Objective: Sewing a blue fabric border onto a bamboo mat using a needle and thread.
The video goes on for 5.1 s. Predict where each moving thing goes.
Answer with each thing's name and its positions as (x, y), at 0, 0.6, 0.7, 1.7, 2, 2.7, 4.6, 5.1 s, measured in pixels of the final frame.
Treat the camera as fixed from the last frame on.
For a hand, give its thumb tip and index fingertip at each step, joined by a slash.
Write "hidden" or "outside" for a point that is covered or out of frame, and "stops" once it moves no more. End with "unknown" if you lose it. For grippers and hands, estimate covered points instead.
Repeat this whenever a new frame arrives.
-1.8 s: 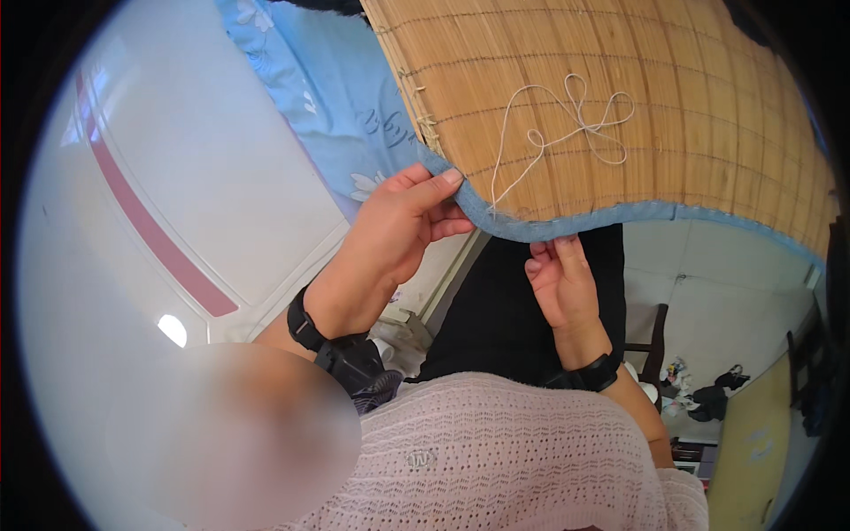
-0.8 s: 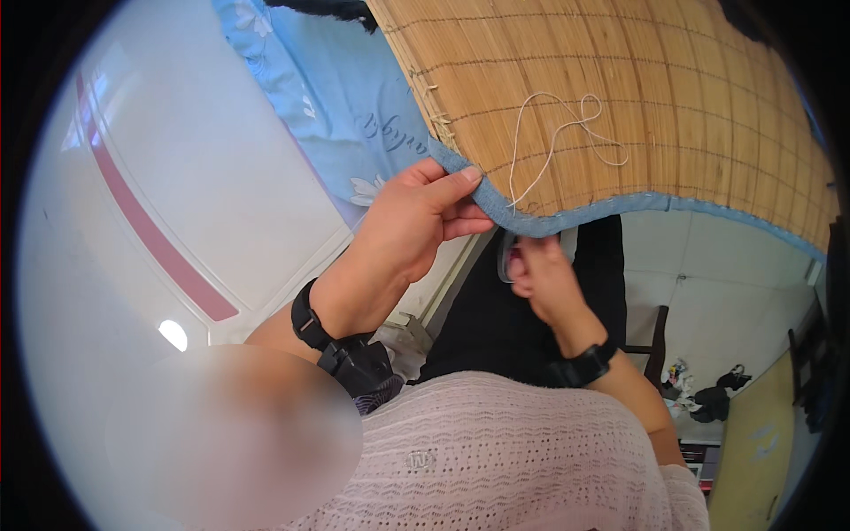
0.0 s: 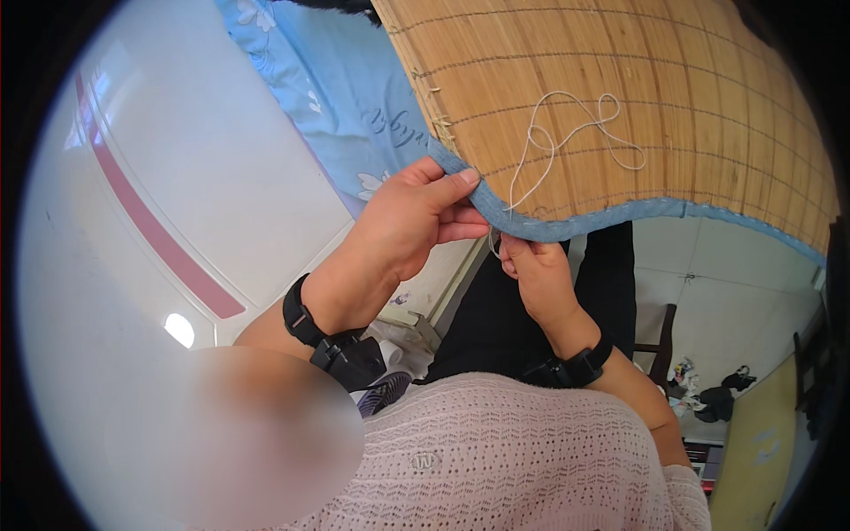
bamboo mat: (611, 104) (601, 102) (598, 103) (585, 101) (582, 100) stops
blue fabric border strip: (541, 231) (537, 234) (536, 235) (531, 245) (530, 244) (531, 252) stops
needle with white thread: (564, 141) (564, 143) (564, 143) (572, 158) (572, 157) (578, 159) hidden hidden
left hand: (472, 171)/(478, 176) (468, 170)/(476, 177) (466, 168)/(476, 177) (458, 173)/(473, 180) (459, 174)/(473, 182) (456, 182)/(479, 179) stops
right hand: (504, 233)/(499, 239) (510, 233)/(507, 228) (510, 232)/(507, 222) (530, 247)/(519, 220) (527, 240)/(515, 214) (532, 251)/(516, 226) unknown

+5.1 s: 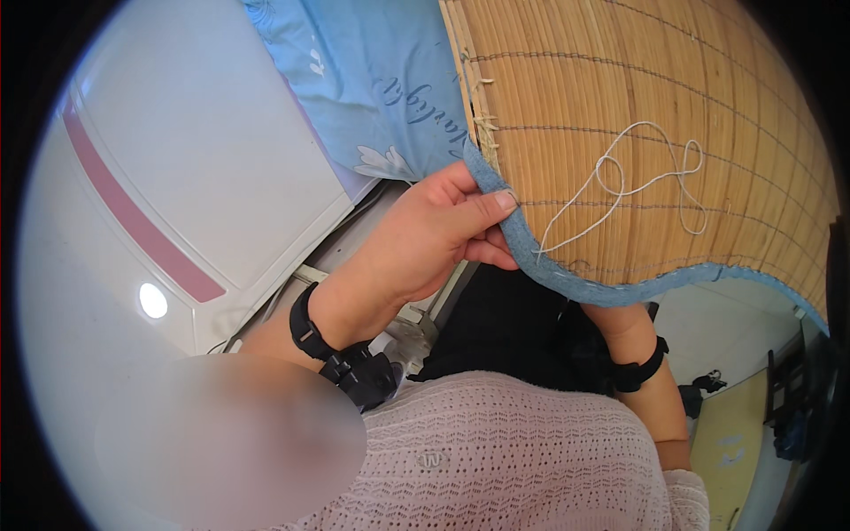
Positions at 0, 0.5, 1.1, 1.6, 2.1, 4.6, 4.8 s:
blue fabric border strip: (578, 288) (579, 290) (577, 288) (578, 290) (575, 288) (585, 305) (583, 307)
needle with white thread: hidden (621, 188) (620, 188) (620, 189) (618, 190) hidden (634, 204)

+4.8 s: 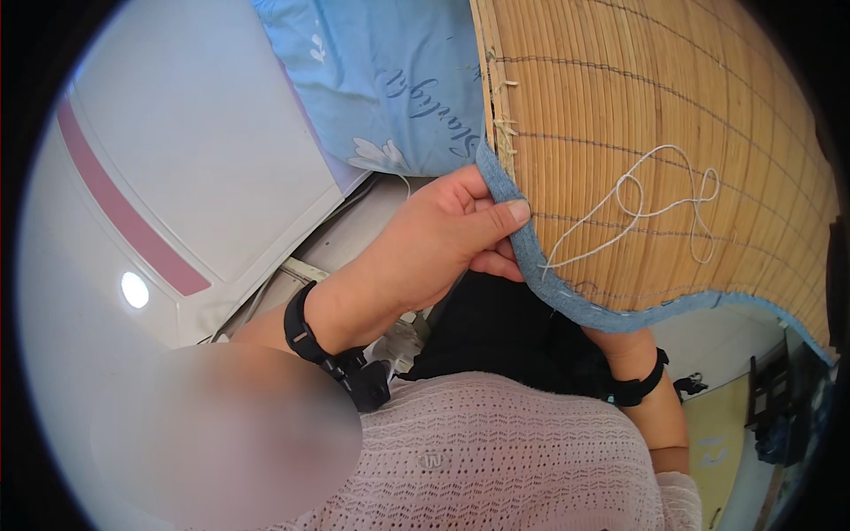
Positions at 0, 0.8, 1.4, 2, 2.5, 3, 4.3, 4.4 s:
bamboo mat: (671, 157) (690, 126) (697, 82) (676, 37) (682, 43) (687, 54) (668, 59) (671, 60)
blue fabric border strip: (591, 315) (575, 257) (573, 249) (573, 246) (579, 236) (590, 236) (571, 218) (573, 218)
needle with white thread: (639, 214) (617, 175) (643, 164) (576, 164) (582, 151) (612, 183) (650, 119) (641, 117)
small magenta needle-pulling tool: hidden (652, 297) (559, 150) (590, 108) (632, 112) hidden hidden hidden
left hand: (522, 203)/(539, 196) (527, 179)/(537, 178) (551, 172)/(560, 168) (549, 176)/(559, 177) (550, 170)/(557, 168) (548, 169)/(556, 169) (544, 158)/(551, 156) (543, 160)/(550, 158)
right hand: (570, 280)/(579, 240) (641, 311)/(640, 299) (552, 200)/(550, 188) (605, 75)/(591, 100) (679, 65)/(653, 59) unknown

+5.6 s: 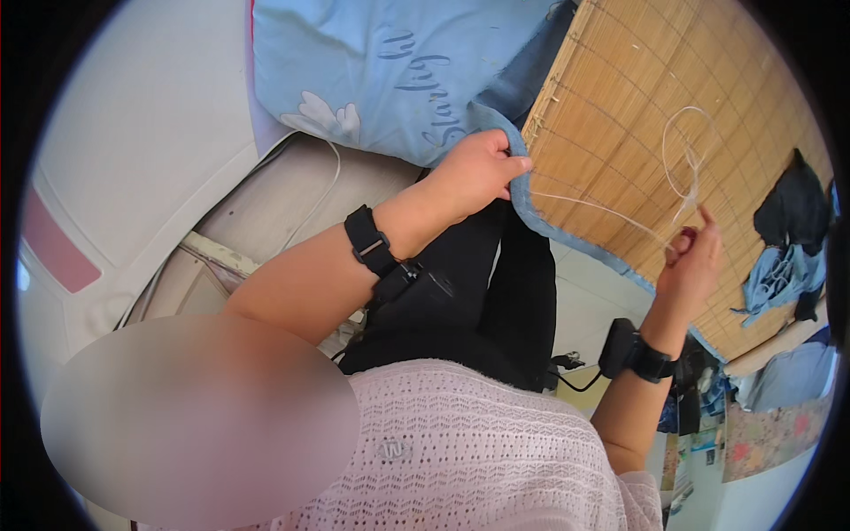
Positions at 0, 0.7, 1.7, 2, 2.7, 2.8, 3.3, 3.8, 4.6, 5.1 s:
bamboo mat: (675, 139) (678, 148) (690, 146) (695, 145) (693, 146) (696, 149) (697, 151) (702, 161) (700, 165) (684, 165)
blue fabric border strip: (537, 224) (536, 221) (535, 216) (536, 220) (536, 227) (537, 224) (539, 229) (546, 236) (547, 227) (532, 198)
needle with white thread: (664, 219) (639, 222) (685, 187) (690, 188) (685, 187) (688, 188) (690, 192) (693, 198) (693, 194) (681, 186)
small magenta needle-pulling tool: (687, 236) hidden (584, 129) (578, 135) (594, 132) (596, 133) hidden hidden hidden hidden
left hand: (529, 160)/(529, 159) (518, 134)/(524, 78) (533, 127)/(555, 121) (536, 126)/(552, 103) (538, 126)/(552, 133) (535, 124)/(545, 133) (557, 125)/(570, 131) (542, 141)/(560, 135) (573, 137)/(580, 134) (543, 116)/(540, 119)
right hand: (709, 223)/(698, 205) (755, 290)/(757, 280) (557, 120)/(558, 118) (543, 134)/(554, 131) (563, 115)/(566, 115) (566, 117)/(568, 118) (583, 121)/(580, 121) (594, 128)/(591, 126) (596, 124)/(588, 121) (566, 101)/(561, 100)

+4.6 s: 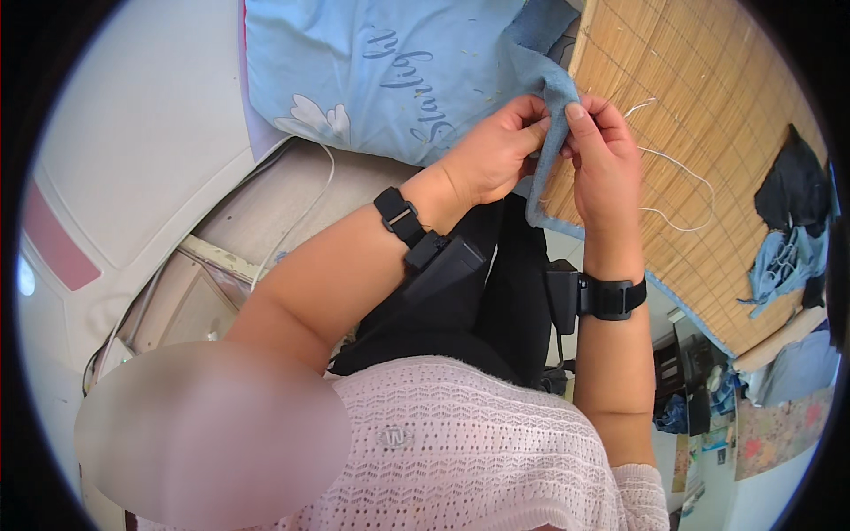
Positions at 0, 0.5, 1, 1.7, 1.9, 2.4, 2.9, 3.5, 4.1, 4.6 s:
bamboo mat: (691, 139) (676, 146) (655, 152) (640, 162) (639, 167) (636, 171) (637, 171) stops
blue fabric border strip: (537, 215) (522, 189) (515, 183) (510, 192) (510, 197) (504, 190) (505, 178) (500, 169) (497, 166) (500, 175)
needle with white thread: (685, 170) (674, 167) (672, 162) (645, 188) (623, 209) (608, 213) stops
left hand: (558, 122)/(565, 120) (529, 106)/(527, 110) (508, 121)/(506, 127) (516, 125)/(513, 132) (521, 129)/(517, 138) (519, 134)/(516, 142) (518, 138)/(508, 146) (514, 135)/(504, 143) (511, 132)/(501, 140) (512, 137)/(513, 140)
right hand: (579, 106)/(571, 105) (549, 88)/(545, 88) (535, 84)/(533, 86) (580, 186)/(574, 178) (529, 219)/(528, 211) (516, 228)/(504, 209) (525, 219)/(508, 204) (521, 216)/(498, 192) (519, 207)/(498, 187) (515, 225)/(497, 196)

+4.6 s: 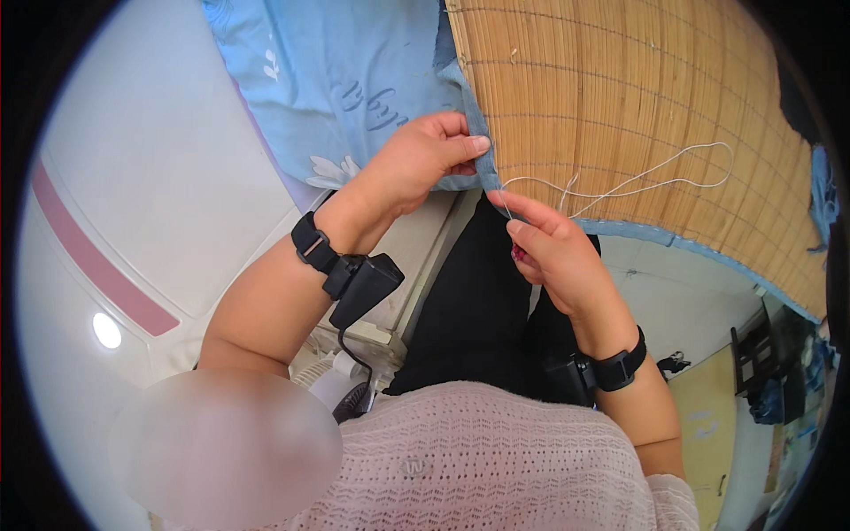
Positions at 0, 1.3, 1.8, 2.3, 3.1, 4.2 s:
bamboo mat: (631, 117) (630, 129) (628, 128) (634, 121) (636, 118) (733, 155)
blue fabric border strip: (490, 179) (494, 196) (491, 194) (495, 181) (502, 194) (618, 295)
needle with white thread: (615, 190) (613, 205) (611, 203) (614, 194) (614, 191) (642, 196)
small magenta needle-pulling tool: (518, 251) (520, 277) (515, 271) (520, 227) hidden hidden
left hand: (485, 138)/(493, 140) (486, 149)/(495, 154) (484, 149)/(492, 153) (503, 152)/(491, 160) (502, 148)/(500, 147) (608, 209)/(602, 204)
right hand: (514, 226)/(494, 201) (516, 254)/(498, 223) (512, 243)/(493, 215) (516, 202)/(499, 200) (514, 218)/(513, 219) (554, 266)/(544, 242)

